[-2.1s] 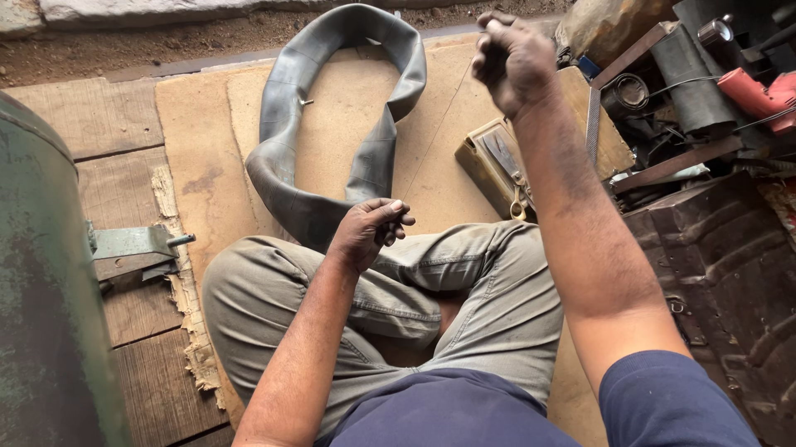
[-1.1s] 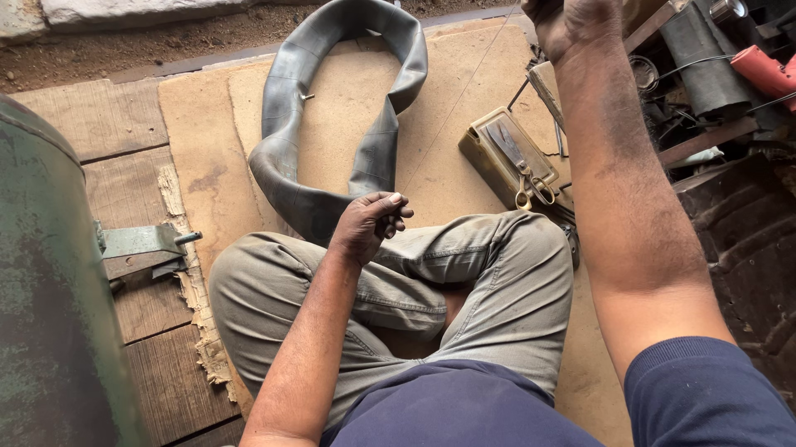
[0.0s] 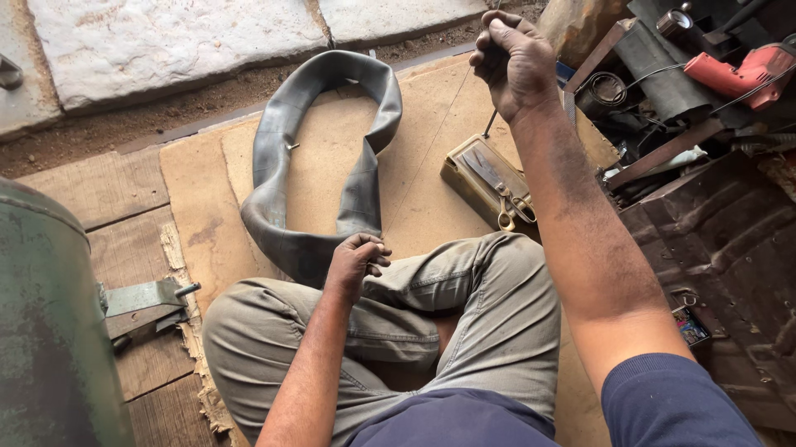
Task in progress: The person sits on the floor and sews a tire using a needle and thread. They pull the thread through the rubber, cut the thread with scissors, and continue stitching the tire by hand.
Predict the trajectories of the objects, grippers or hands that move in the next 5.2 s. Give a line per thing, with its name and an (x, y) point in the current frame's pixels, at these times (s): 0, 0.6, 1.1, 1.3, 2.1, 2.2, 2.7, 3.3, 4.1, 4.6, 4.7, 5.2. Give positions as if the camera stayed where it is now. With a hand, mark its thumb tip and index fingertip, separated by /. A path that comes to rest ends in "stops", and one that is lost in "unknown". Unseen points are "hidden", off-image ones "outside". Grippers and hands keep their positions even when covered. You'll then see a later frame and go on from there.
gray rubber inner tube: (305, 252) (305, 252) (305, 252) (305, 252) (314, 256) (316, 244) (309, 218) (307, 199) (308, 193) stops
sewing needle with thread: (479, 50) (442, 89) (384, 179) (369, 217) (393, 213) (394, 214) (389, 224) (347, 210) (337, 205) (339, 208) stops
left hand: (379, 244)/(379, 243) (375, 237)/(379, 239) (366, 233)/(371, 235) (366, 234)/(371, 238) (270, 218)/(250, 240) (267, 224)/(255, 234) (289, 226)/(284, 214) (317, 228)/(298, 211) (321, 222)/(298, 212) (310, 213)/(303, 210) (312, 211)/(314, 209) (311, 210)/(319, 211)
right hand: (497, 21)/(491, 16) (450, 80)/(444, 78) (392, 178)/(387, 179) (378, 218)/(372, 215) (397, 220)/(394, 214) (398, 221)/(394, 214) (397, 223)/(390, 222) (352, 208)/(352, 208) (341, 205)/(342, 205) (350, 209)/(345, 208) stops

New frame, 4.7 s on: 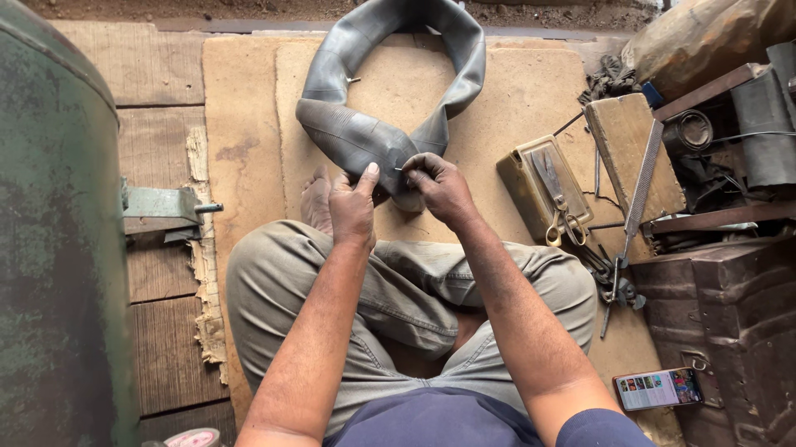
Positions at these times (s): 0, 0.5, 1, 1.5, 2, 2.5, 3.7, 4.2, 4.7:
gray rubber inner tube: (368, 142) (369, 142) (372, 144) (370, 144) (375, 142) (383, 141) (370, 137) (369, 140) (398, 145)
sewing needle with thread: (398, 169) (397, 176) (396, 177) (390, 176) (395, 171) (404, 169) (392, 165) (404, 129) (433, 139)
left hand: (373, 166)/(372, 163) (371, 164)/(376, 167) (371, 166)/(375, 171) (373, 166)/(375, 170) (368, 162)/(376, 164) (391, 182)/(390, 166) (396, 183)/(398, 174) (402, 182)/(397, 167) (404, 190)/(385, 176)
right hand: (410, 173)/(404, 171) (406, 177)/(400, 175) (406, 179)/(400, 176) (401, 177)/(396, 174) (405, 175)/(402, 171) (415, 175)/(415, 170) (385, 166)/(390, 159) (409, 132)/(404, 133) (280, 210)/(272, 196)

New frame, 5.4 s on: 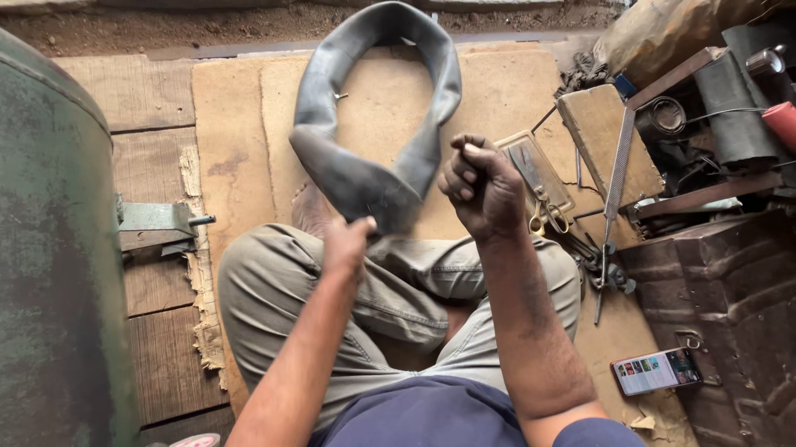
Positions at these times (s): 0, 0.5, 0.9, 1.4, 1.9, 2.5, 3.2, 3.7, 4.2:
gray rubber inner tube: (361, 186) (389, 198) stops
sewing needle with thread: (458, 149) (459, 168) (460, 172) (453, 177) (456, 172) (435, 173) (447, 154) (461, 150) (462, 138)
left hand: (373, 221)/(375, 213) (392, 249)/(389, 257) (409, 195)/(408, 193) (445, 188)/(440, 183) (381, 180)/(379, 189) (370, 194)/(364, 203) (388, 199)/(381, 208) (393, 202)/(386, 209) (396, 205)/(390, 212)
right hand: (472, 149)/(459, 141) (473, 167)/(464, 160) (473, 169)/(466, 166) (471, 172)/(463, 171) (474, 175)/(469, 174) (447, 178)/(441, 175) (459, 157)/(454, 150) (472, 144)/(477, 140) (475, 140)/(463, 130)

